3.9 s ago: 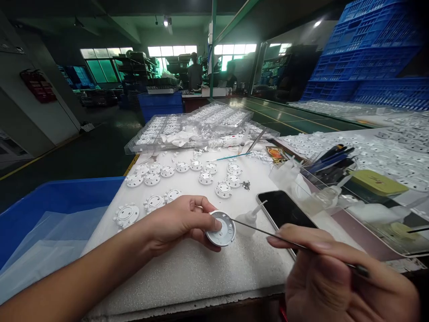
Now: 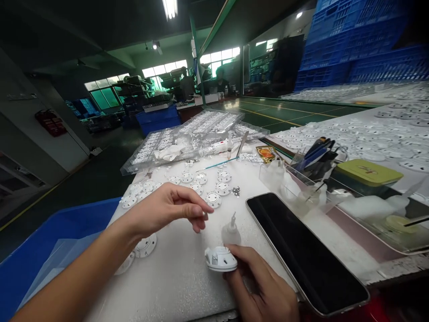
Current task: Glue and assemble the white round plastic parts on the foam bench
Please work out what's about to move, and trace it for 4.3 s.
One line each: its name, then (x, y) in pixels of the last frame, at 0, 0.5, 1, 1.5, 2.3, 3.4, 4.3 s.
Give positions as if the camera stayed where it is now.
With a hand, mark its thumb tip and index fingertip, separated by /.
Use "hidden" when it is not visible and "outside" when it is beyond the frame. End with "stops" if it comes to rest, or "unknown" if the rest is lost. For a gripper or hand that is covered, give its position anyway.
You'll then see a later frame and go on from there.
white round plastic part: (221, 259) (220, 252) (212, 253) (224, 253) (220, 253) (200, 209) (203, 213)
translucent glue bottle: (231, 233) (231, 233) (231, 233) (231, 233) (231, 233) (272, 239) (254, 235)
tiny white plastic insert: (204, 215) (202, 233) hidden hidden hidden hidden hidden
left hand: (206, 211)/(210, 214) (205, 235)/(212, 229) (213, 249)/(218, 246) (223, 254)/(218, 247) (208, 260)/(210, 254) (201, 206)/(194, 199) (203, 211)/(196, 202)
right hand: (229, 262)/(225, 253) (230, 254)/(224, 247) (227, 255)/(219, 248) (229, 255)/(225, 250) (232, 258)/(231, 251) (266, 223)/(272, 231) (251, 220)/(273, 225)

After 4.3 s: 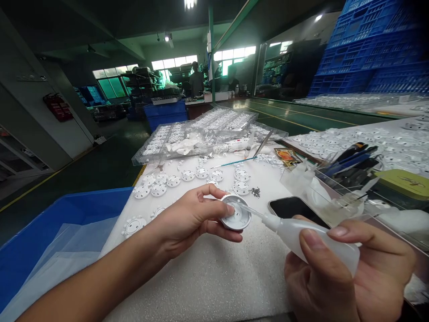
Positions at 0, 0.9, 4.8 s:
translucent glue bottle: (315, 242) (258, 234) (258, 234)
left hand: (236, 210)/(226, 199) (229, 229)/(227, 224) (284, 169)/(282, 165)
right hand: (306, 225)/(338, 234) (335, 238)/(368, 225) unknown

